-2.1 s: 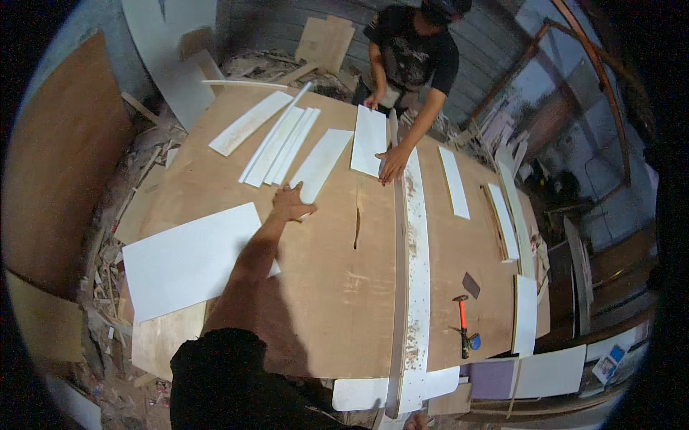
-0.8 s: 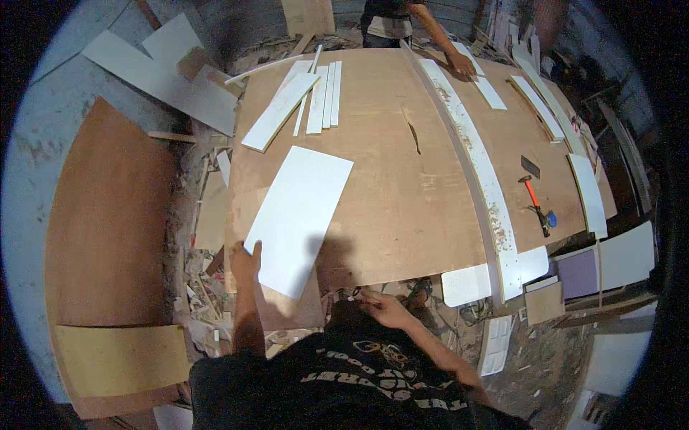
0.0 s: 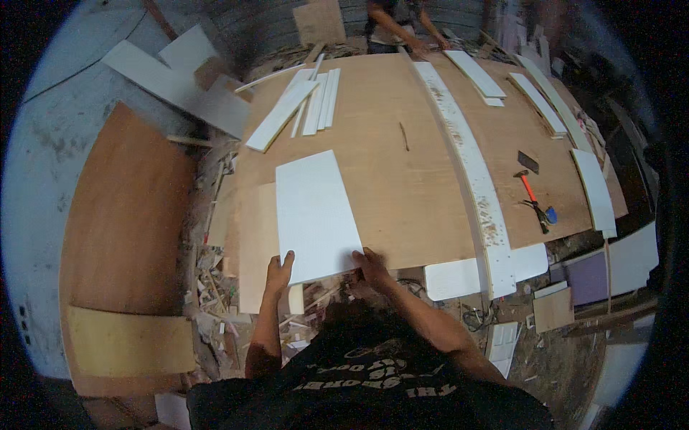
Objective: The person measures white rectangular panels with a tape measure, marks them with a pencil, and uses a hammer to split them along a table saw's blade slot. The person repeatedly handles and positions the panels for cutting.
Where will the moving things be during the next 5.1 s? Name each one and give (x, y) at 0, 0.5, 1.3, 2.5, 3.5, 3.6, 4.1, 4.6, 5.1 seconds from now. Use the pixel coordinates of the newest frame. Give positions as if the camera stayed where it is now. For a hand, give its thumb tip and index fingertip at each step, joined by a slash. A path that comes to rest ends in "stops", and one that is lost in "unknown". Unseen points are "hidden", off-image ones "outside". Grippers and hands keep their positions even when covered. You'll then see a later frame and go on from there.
white rectangular panel: (317, 217) (441, 237) (438, 238) (437, 212) (426, 176) (424, 173) (414, 155) (404, 140) (406, 135)
left hand: (291, 252)/(284, 260) (404, 275)/(397, 275) (407, 279)/(401, 280) (401, 217)/(394, 213) (400, 188)/(394, 187) (399, 187)/(394, 187) (394, 171)/(391, 170) (397, 167)/(395, 169) (395, 172)/(393, 176)
right hand: (351, 254)/(351, 256) (460, 304)/(459, 297) (462, 307)/(457, 317) (443, 291)/(439, 261) (441, 261)/(439, 233) (440, 255)/(438, 227) (438, 230)/(436, 201) (439, 216)/(434, 187) (444, 211)/(437, 184)

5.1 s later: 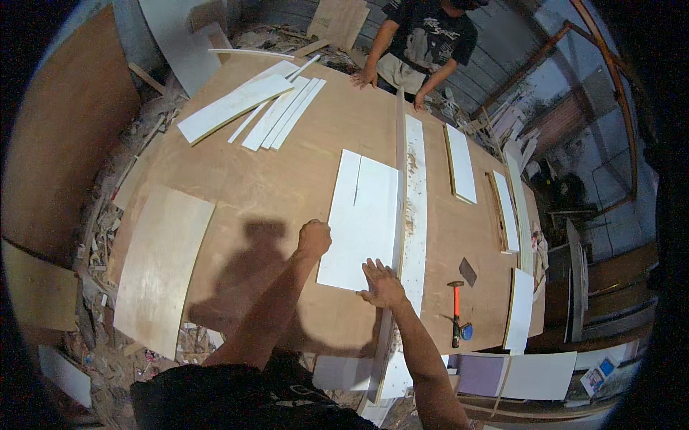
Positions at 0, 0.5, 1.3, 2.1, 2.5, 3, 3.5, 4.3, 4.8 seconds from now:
white rectangular panel: (361, 221) (364, 206) (367, 181) (377, 140) (469, 171) stops
white panel with bare plywood back: (163, 269) (163, 269) (163, 269) (163, 269) (163, 269) (163, 269) (177, 267) (258, 325) (287, 323)
narrow white offcut strip: hidden hidden hidden (346, 158) (348, 156) (322, 116) stops
left hand: (326, 230)/(322, 232) (331, 213)/(329, 213) (334, 183)/(332, 185) (325, 166)/(324, 159) (320, 197)/(326, 190) (225, 191)/(225, 187) (141, 300)/(142, 308) (284, 372)/(286, 374) (292, 384)/(289, 381)
right hand: (361, 295)/(366, 264) (365, 275)/(371, 245) (368, 241)/(374, 212) (378, 182)/(384, 169) (435, 245)/(443, 237) (420, 369)/(422, 364) (233, 363)/(237, 348) (308, 360)/(302, 356) (324, 367)/(319, 364)

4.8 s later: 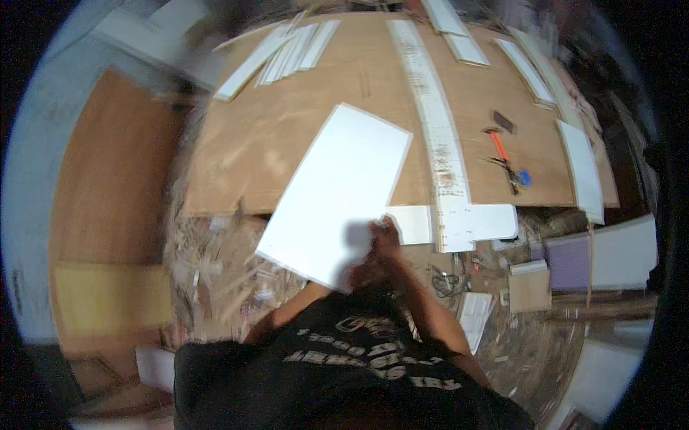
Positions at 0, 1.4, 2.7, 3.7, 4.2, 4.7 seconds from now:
white panel with bare plywood back: (336, 196) (369, 198) (486, 245) (520, 304) (528, 291) (507, 280)
left hand: (353, 257)/(355, 263) (357, 245)/(363, 214) (466, 241)/(464, 228) (526, 295)/(525, 291) (531, 286)/(527, 286) (507, 282)/(503, 275)
right hand: (372, 218)/(368, 220) (379, 260)/(380, 260) (483, 323)/(481, 312) (510, 327)/(501, 327) (541, 321)/(536, 322) (572, 291)/(570, 295)

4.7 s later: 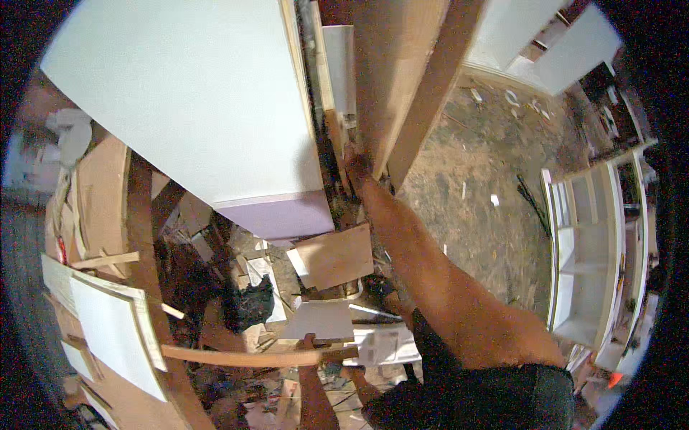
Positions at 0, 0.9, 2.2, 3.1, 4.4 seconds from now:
white panel with bare plywood back: (320, 320) (334, 256) (329, 260) stops
narrower white rectangular panel: (339, 107) (346, 118) (360, 167) outside outside
left hand: (321, 338)/(313, 335) (301, 266)/(311, 269) (360, 397)/(356, 394) outside outside
right hand: (341, 160)/(348, 160) (349, 196)/(357, 186) (361, 200)/(371, 197) outside outside

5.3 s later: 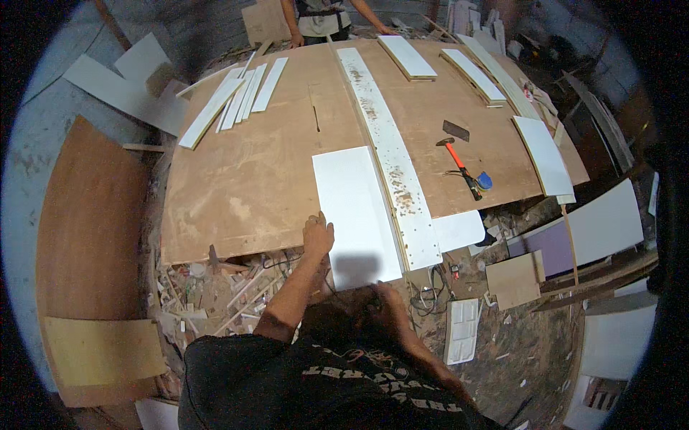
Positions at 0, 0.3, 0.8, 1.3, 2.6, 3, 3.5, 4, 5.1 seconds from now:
narrower white rectangular panel: (355, 217) (352, 202) (347, 179) (346, 174) (340, 146) (338, 145) (337, 142) (335, 135) (325, 109)
left hand: (330, 224)/(318, 213) (325, 213)/(317, 201) (325, 196)/(319, 182) (324, 189)/(319, 189) (322, 163)/(319, 155) (323, 175)/(322, 172) (322, 169)/(324, 171) (321, 161)/(323, 164) (313, 150)/(314, 150)
right hand: (373, 302)/(379, 282) (360, 277)/(361, 252) (362, 252)/(359, 228) (361, 246)/(358, 223) (360, 209)/(356, 186) (360, 205)/(357, 183) (362, 205)/(358, 182) (358, 195)/(355, 173) (350, 160)/(347, 141)

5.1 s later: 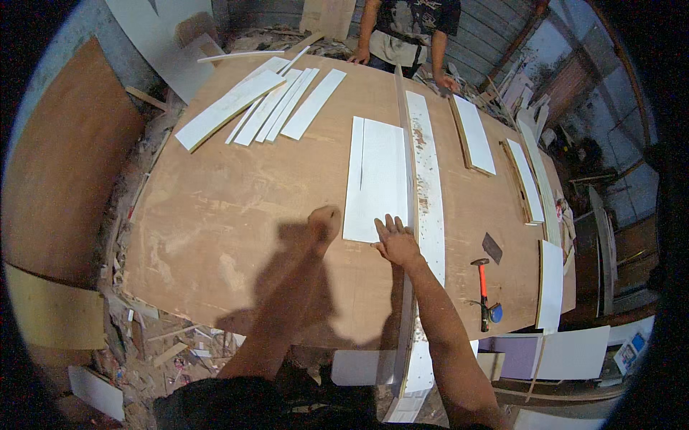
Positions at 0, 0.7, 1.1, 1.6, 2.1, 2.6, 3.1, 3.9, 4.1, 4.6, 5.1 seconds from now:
narrower white rectangular panel: (376, 180) (378, 156) (380, 146) (385, 134) (405, 114) stops
wide white panel: (550, 285) (550, 285) (550, 285) (550, 285) (550, 285) (550, 285) (550, 285) (550, 285) (549, 288) (558, 288) (533, 350)
left hand: (336, 213)/(337, 211) (262, 298)/(264, 291) (260, 298)/(263, 292) (257, 301)/(260, 293) (256, 297)/(258, 290) (265, 297)/(269, 297) (398, 409)/(400, 404) (527, 312)/(518, 315) (527, 302)/(520, 307) (542, 290)/(533, 286) (497, 357)/(491, 347)
right hand: (375, 245)/(379, 220) (374, 215)/(379, 191) (376, 202)/(380, 178) (384, 184)/(386, 169) (447, 224)/(450, 212) (436, 424)/(443, 421) (387, 421)/(386, 422) outside outside outside (471, 423)/(465, 416)

